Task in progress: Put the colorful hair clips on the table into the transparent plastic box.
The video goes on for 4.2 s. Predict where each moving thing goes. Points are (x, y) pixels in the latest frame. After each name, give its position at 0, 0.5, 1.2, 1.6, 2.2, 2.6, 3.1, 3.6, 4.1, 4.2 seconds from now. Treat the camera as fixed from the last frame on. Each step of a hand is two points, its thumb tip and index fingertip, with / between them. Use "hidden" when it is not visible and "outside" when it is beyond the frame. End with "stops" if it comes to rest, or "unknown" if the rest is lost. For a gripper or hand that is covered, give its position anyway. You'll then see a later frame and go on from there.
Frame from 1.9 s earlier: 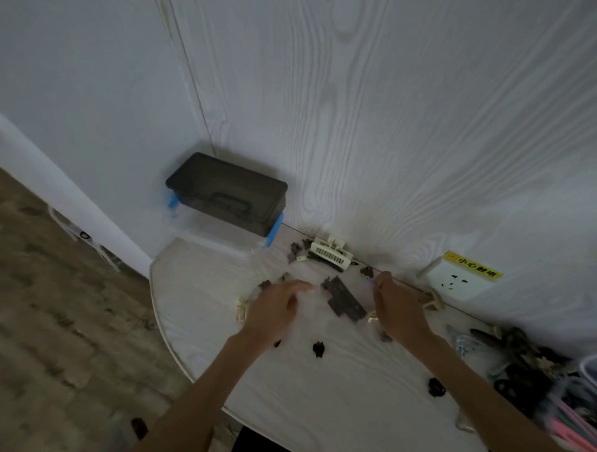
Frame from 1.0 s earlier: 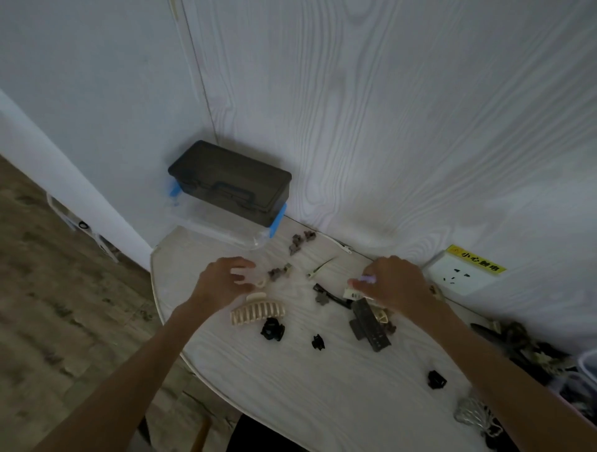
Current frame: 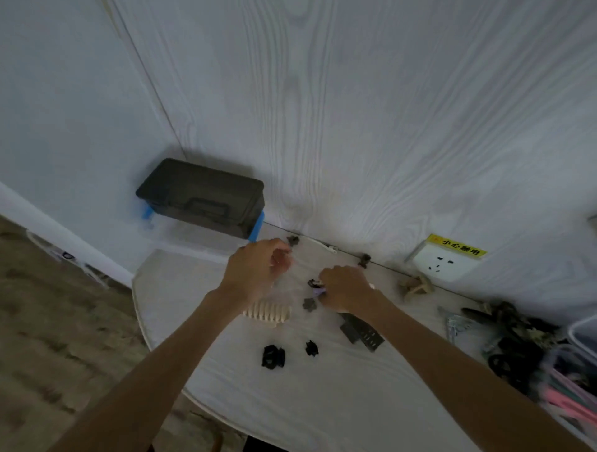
cream rectangular claw clip: (358, 298) (364, 299) (364, 299) (364, 299) (364, 299) (348, 280) (303, 267) (289, 262) stops
dark gray rectangular claw clip: (362, 332) (362, 332) (362, 332) (362, 332) (362, 332) (362, 332) (362, 332) (350, 299) (342, 293) (342, 293)
purple flat hair clip: (322, 294) (396, 275) hidden hidden hidden hidden hidden hidden hidden hidden
white flat hair clip: (322, 245) (332, 253) (540, 364) hidden hidden hidden hidden hidden hidden hidden
left hand: (295, 255)/(291, 249) (308, 269)/(313, 261) (575, 371)/(554, 355) outside (358, 285)/(363, 277) (351, 293)/(350, 265) (301, 268)/(305, 245) (341, 305)/(342, 275) (461, 331)/(456, 312) (455, 340)/(445, 320)
right hand: (318, 284)/(325, 277) (378, 258)/(368, 264) outside outside (481, 320)/(472, 307) (352, 291)/(359, 286) (345, 290)/(348, 287) (482, 319)/(482, 317) (534, 354)/(522, 349) (523, 351)/(515, 344)

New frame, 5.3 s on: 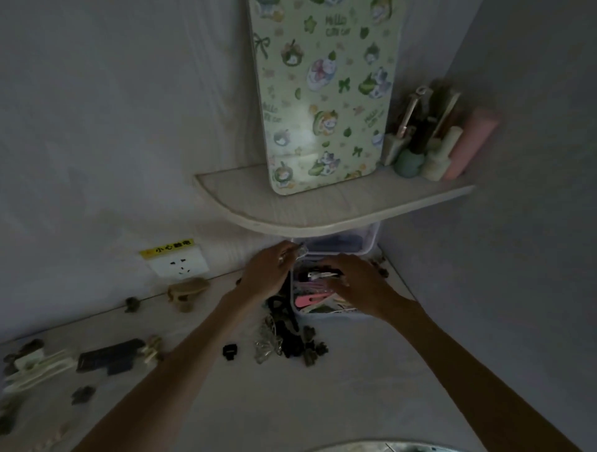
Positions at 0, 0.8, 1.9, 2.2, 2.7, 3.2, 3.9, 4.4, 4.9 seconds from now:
clear plastic box with hinged lid: (326, 289) (333, 296) (176, 390) (154, 351) stops
large black looped claw clip: (285, 317) (285, 317) (285, 317) (285, 317) (285, 317) (285, 317) (307, 313) (308, 319) (308, 319)
left hand: (296, 251)/(297, 250) (293, 285)/(287, 303) (111, 409)/(84, 423) (86, 364)/(70, 391) (247, 293)/(247, 296) (261, 293)/(258, 291) (178, 316)/(182, 304) (109, 344)/(122, 323) (202, 286)/(220, 275)
right hand: (320, 277)/(316, 263) (375, 305)/(374, 282) (240, 358)/(226, 364) (197, 332)/(198, 311) (288, 303)/(306, 290) (319, 295)/(315, 287) (306, 296)/(319, 304) (181, 315)/(162, 303) (292, 272)/(289, 249)

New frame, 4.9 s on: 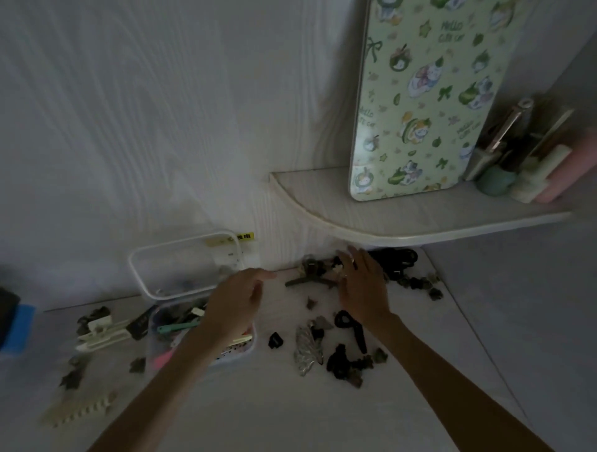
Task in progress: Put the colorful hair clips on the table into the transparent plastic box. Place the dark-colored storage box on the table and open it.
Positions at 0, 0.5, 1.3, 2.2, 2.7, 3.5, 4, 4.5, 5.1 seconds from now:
dark translucent storage box: (7, 315) (7, 315) (7, 315) (7, 315) (54, 303) (169, 325) (249, 362) (250, 366) (241, 385)
gray-brown looped claw clip: (312, 278) (321, 289) (309, 305) stops
left hand: (258, 281)/(275, 272) (312, 295)/(317, 276) (266, 301)/(272, 294) outside outside outside outside/(146, 443) outside/(200, 430) outside/(157, 446)
right hand: (342, 279)/(341, 255) (384, 312)/(377, 306) (388, 287)/(376, 282) outside (8, 313)/(11, 329) (181, 389)/(185, 391) (283, 429)/(295, 424) outside/(251, 441) outside/(248, 451)

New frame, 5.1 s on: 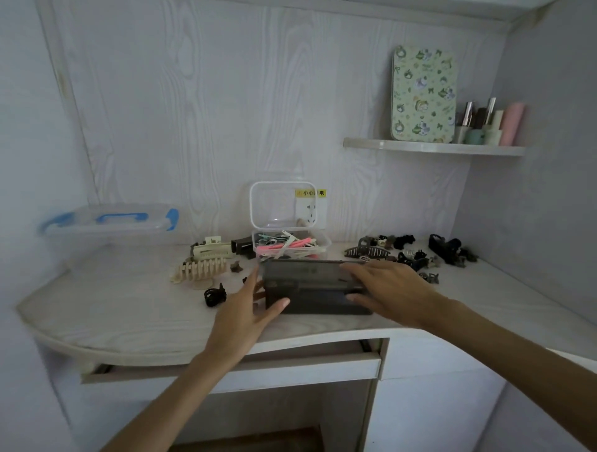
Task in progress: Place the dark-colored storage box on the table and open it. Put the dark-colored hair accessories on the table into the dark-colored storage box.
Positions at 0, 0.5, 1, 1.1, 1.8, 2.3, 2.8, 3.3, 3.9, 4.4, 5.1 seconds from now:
dark translucent storage box: (317, 287) (327, 281) (342, 289) stops
beige ribbed claw clip: (201, 270) (201, 270) (201, 270) (201, 270) (114, 280) (114, 285) stops
cream rectangular claw clip: (212, 249) (212, 249) (212, 249) (212, 249) (212, 249) (212, 249) (212, 249) (212, 249) (208, 250) (225, 251) (225, 251)
round black claw clip: (215, 296) (215, 296) (215, 296) (215, 296) (215, 296) (217, 287) (314, 251) (327, 290) stops
small gray flower clip: (236, 267) (236, 267) (236, 267) (236, 267) (210, 283) hidden hidden hidden hidden hidden hidden
left hand: (292, 301)/(273, 261) (283, 298)/(281, 277) (219, 277)/(217, 263) (205, 270)/(207, 256) (114, 288)/(102, 272) (183, 270)/(184, 262) (287, 268)/(290, 258) (242, 256)/(246, 245) (199, 259)/(196, 254) (192, 258)/(186, 254) (202, 246)/(198, 248)
right hand: (346, 295)/(341, 267) (341, 218)/(342, 207) (256, 240)/(245, 236) (242, 272)/(234, 259) (214, 308)/(202, 279) (204, 301)/(205, 291) (308, 274)/(295, 262) (305, 259)/(284, 252) (210, 249)/(204, 235) (193, 240)/(197, 231) (257, 236)/(244, 228)

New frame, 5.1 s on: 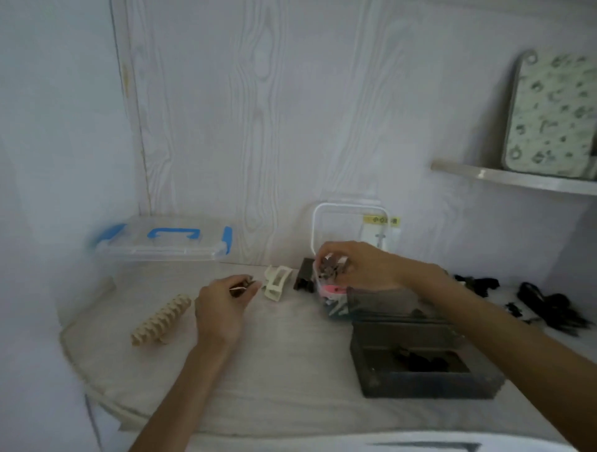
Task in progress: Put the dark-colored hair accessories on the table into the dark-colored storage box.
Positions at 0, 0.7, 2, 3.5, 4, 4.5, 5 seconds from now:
dark translucent storage box: (422, 354) (408, 341) (385, 325) (252, 317) (240, 315) stops
small square black claw clip: hidden hidden hidden (421, 309) (421, 309) (480, 312) (485, 311)
left hand: (261, 280)/(255, 280) (431, 351)/(416, 327) (536, 335)/(544, 330) (226, 312)/(216, 325) (389, 282)/(393, 278) (440, 305)/(451, 291) (414, 275)/(411, 272)
right hand: (331, 280)/(315, 267) (469, 347)/(459, 312) (534, 344)/(521, 334) (336, 298)/(324, 291) (428, 329)/(413, 299) (477, 320)/(478, 312) (482, 310)/(478, 306)

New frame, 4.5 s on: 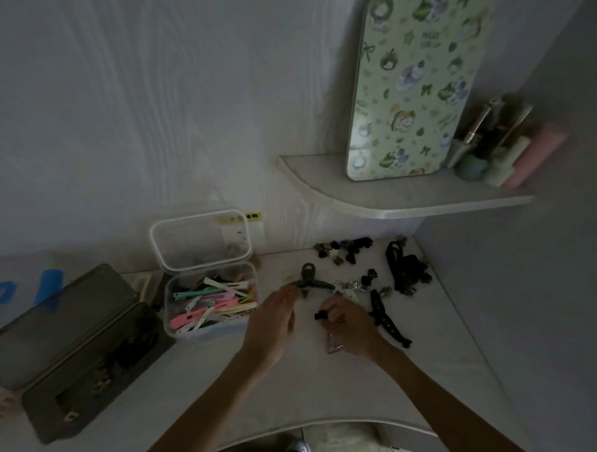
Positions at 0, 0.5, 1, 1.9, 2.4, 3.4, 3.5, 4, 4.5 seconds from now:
small square black claw clip: (321, 315) (338, 296) (347, 299) hidden hidden hidden hidden hidden hidden
left hand: (288, 313)/(302, 294) (278, 270)/(278, 264) (312, 292)/(312, 281) (94, 357)/(85, 344) (318, 289)/(324, 276) (320, 312)/(323, 301) (314, 308)/(316, 300) (335, 303)/(344, 294) (350, 310)/(343, 298)
right hand: (320, 319)/(322, 312) (336, 295)/(338, 285) (338, 301)/(335, 296) (130, 339)/(116, 320) (372, 311)/(362, 302) (341, 354)/(346, 328) (344, 350)/(346, 320) (373, 342)/(358, 323) (374, 350)/(366, 330)

